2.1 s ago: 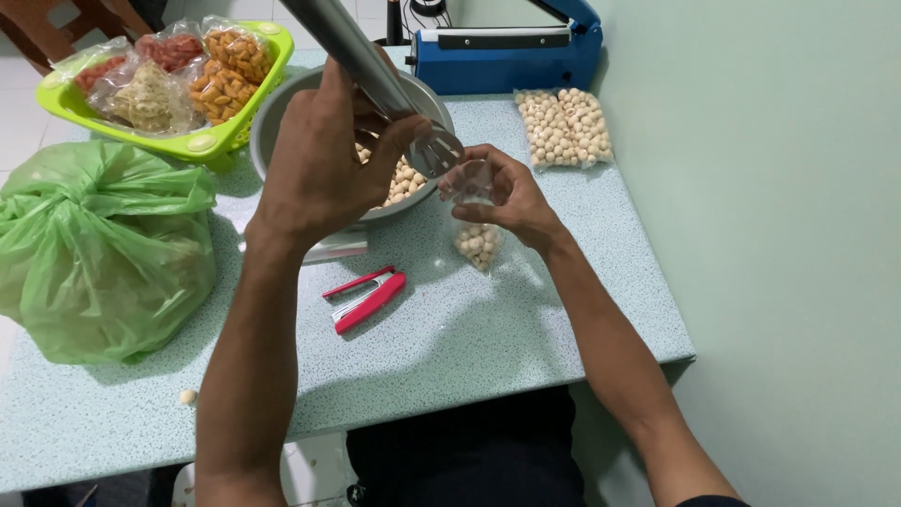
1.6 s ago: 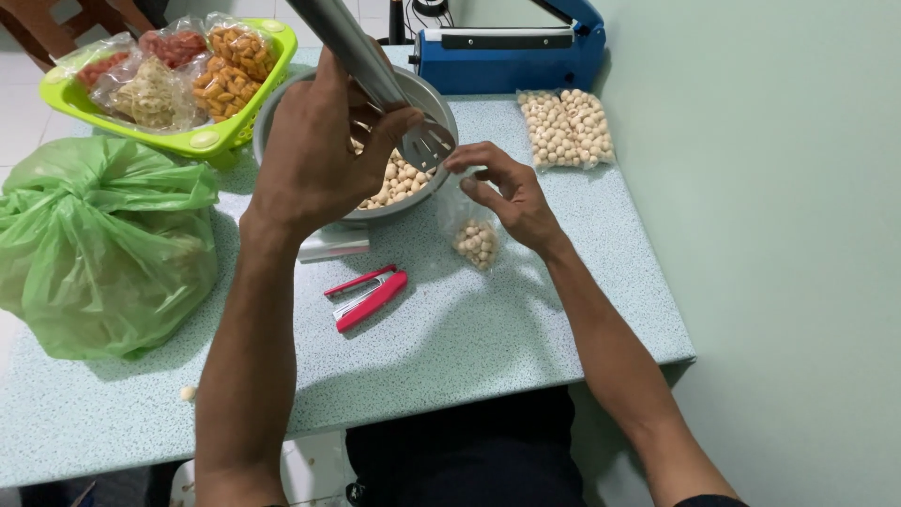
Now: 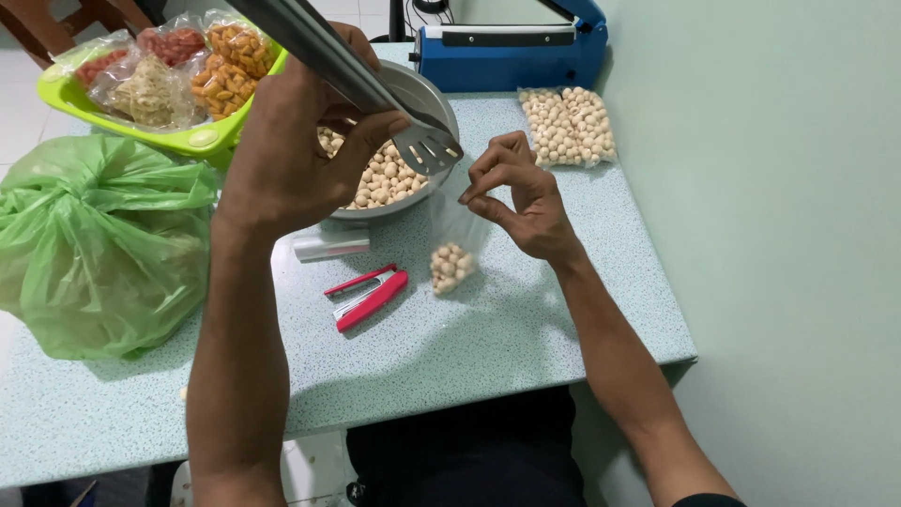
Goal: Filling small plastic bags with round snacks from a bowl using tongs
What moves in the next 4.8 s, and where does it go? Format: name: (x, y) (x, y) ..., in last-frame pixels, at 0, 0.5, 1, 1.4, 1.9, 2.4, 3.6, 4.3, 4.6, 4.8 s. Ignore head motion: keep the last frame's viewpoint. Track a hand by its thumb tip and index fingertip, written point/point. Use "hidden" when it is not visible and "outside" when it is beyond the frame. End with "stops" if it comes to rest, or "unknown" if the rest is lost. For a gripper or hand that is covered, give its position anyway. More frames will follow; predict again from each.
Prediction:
metal tongs: (335, 59) (347, 63) (382, 71) (367, 67) (353, 60) (377, 61) (361, 62) (307, 51) (342, 78) (335, 81)
small clear plastic bag of round snacks: (453, 246) (456, 236) (453, 237) (454, 236) (456, 234) (455, 232) (456, 229) (453, 225) (457, 221) (459, 216)
left hand: (404, 117)/(371, 70) (420, 124)/(388, 67) (448, 157)/(420, 82) (439, 144)/(406, 67) (426, 85)/(359, 57) (449, 109)/(355, 46) (417, 113)/(377, 73) (365, 84)/(296, 55) (389, 139)/(363, 98) (373, 139)/(347, 106)
right hand: (467, 207)/(465, 201) (462, 215)/(458, 198) (457, 222)/(453, 202) (459, 218)/(457, 200) (457, 213)/(458, 197) (459, 215)/(457, 196) (456, 247)/(441, 188) (424, 242)/(425, 221) (428, 235)/(434, 213) (432, 230)/(436, 213)

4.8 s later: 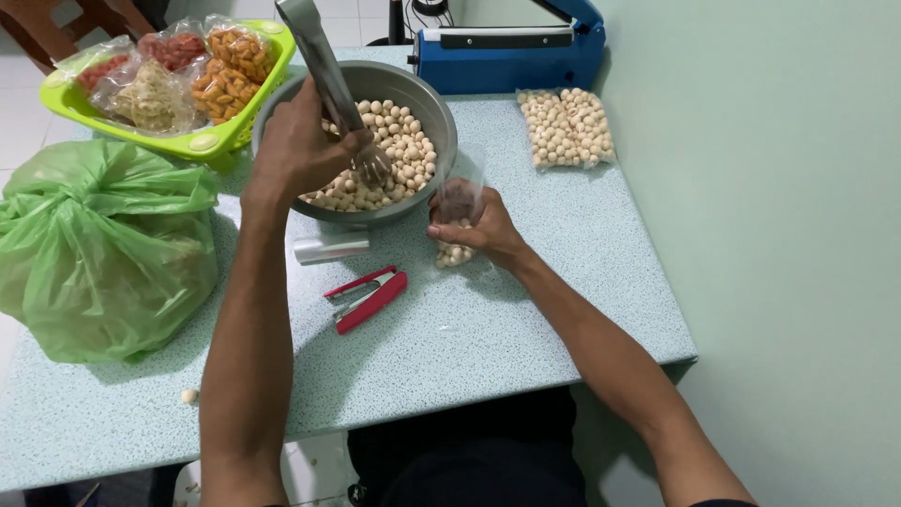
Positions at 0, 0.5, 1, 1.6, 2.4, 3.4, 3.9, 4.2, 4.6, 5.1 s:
metal tongs: (331, 85) (295, 76) (265, 68) (302, 62) (337, 65) (349, 86) (280, 74) (302, 63) (337, 69) (352, 74)
left hand: (370, 141)/(344, 109) (352, 122)/(337, 121) (311, 73)/(293, 79) (342, 66)/(312, 85) (385, 79)/(348, 81) (383, 146)/(363, 121) (327, 86)/(308, 89) (338, 71)/(315, 80) (380, 85)/(340, 98) (391, 88)/(362, 84)

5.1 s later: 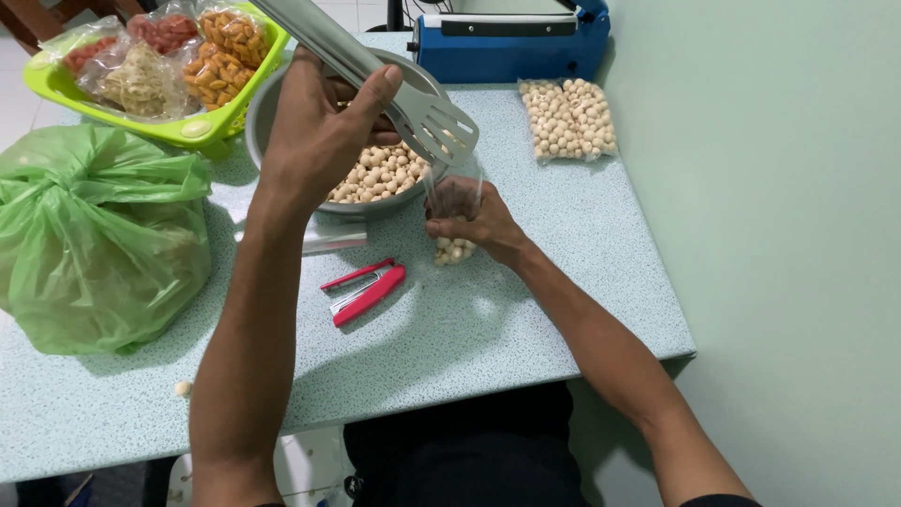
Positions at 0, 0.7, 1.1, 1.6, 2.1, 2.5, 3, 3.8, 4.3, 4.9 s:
metal tongs: (352, 59) (343, 61) (337, 68) (281, 54) (307, 41) (349, 54) (310, 33) (292, 64) (291, 42) (362, 61)
left hand: (393, 75)/(362, 70) (409, 117)/(342, 79) (375, 125)/(332, 83) (344, 95)/(342, 108) (346, 48)/(324, 65) (390, 71)/(367, 62) (362, 81)/(296, 46) (343, 97)/(339, 110) (337, 53)/(320, 67) (396, 77)/(374, 68)

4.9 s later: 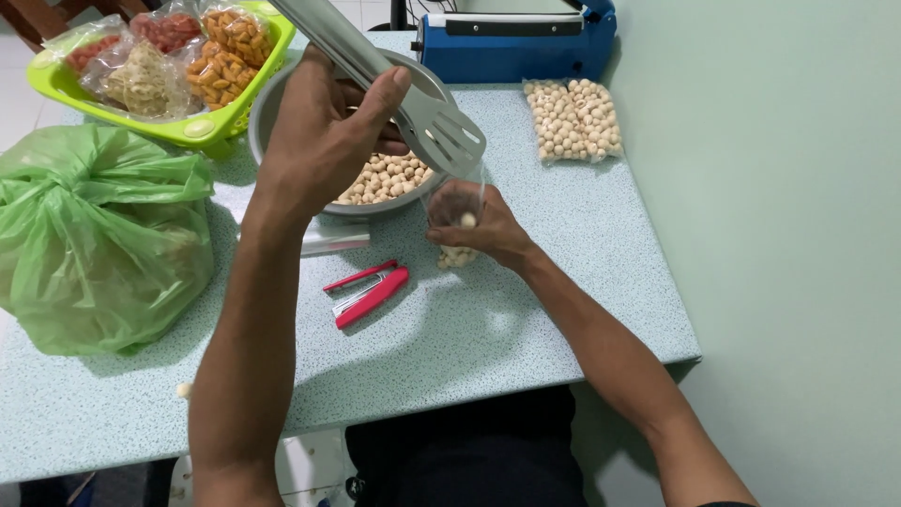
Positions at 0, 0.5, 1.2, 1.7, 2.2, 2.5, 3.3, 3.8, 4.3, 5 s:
metal tongs: (366, 63) (370, 72) (351, 82) (296, 61) (343, 63) (362, 69) (362, 78) (338, 75) (294, 61) (359, 65)
left hand: (400, 80)/(377, 71) (404, 140)/(381, 111) (385, 133)/(368, 110) (339, 85)/(327, 93) (382, 75)/(366, 80) (404, 90)/(392, 90) (390, 148)/(375, 114) (376, 133)/(358, 119) (340, 71)/(335, 77) (393, 83)/(367, 81)

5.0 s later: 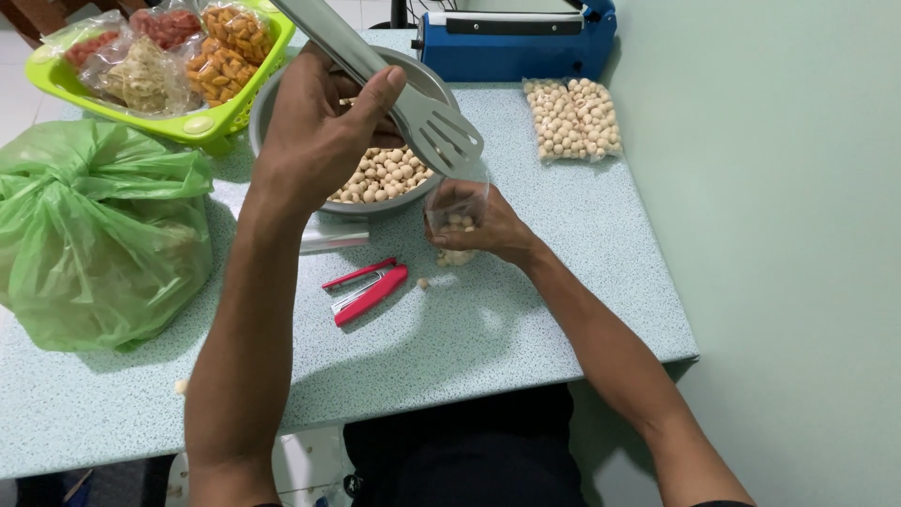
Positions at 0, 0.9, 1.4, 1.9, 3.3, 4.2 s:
metal tongs: (360, 62) (358, 140) (402, 246) (295, 192) (366, 76) (309, 61)
left hand: (394, 80)/(368, 78) (418, 251)/(389, 193) (421, 299)/(397, 271) (388, 264)/(362, 223) (401, 161)/(382, 114) (364, 94)/(336, 76)

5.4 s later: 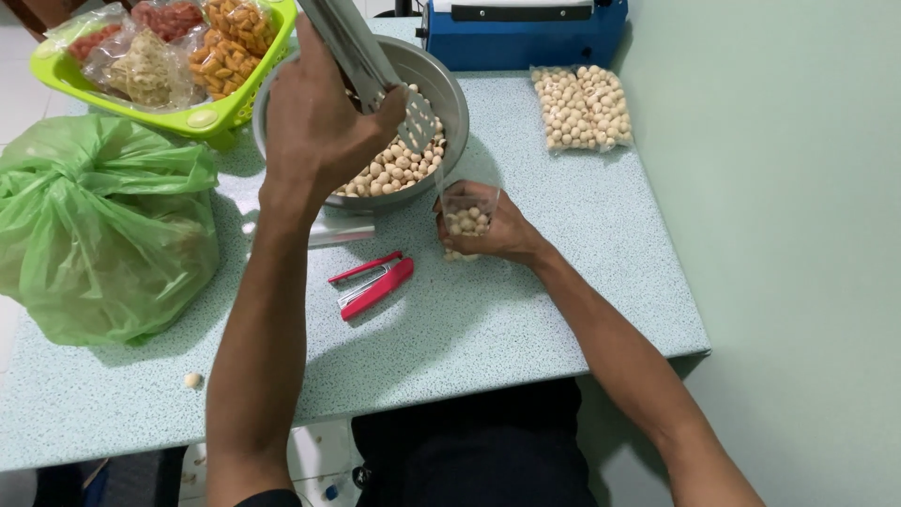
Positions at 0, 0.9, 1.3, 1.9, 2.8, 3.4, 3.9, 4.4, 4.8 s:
metal tongs: (359, 49) (361, 70) (317, 61) (382, 61) (381, 69) (373, 69) (316, 59) (384, 69) (335, 53)
left hand: (402, 91)/(338, 32) (386, 147)/(367, 105) (365, 99)/(343, 75) (424, 93)/(389, 66) (411, 146)/(393, 102) (398, 146)/(384, 108) (355, 82)/(328, 67) (421, 93)/(383, 49) (377, 96)/(307, 40)

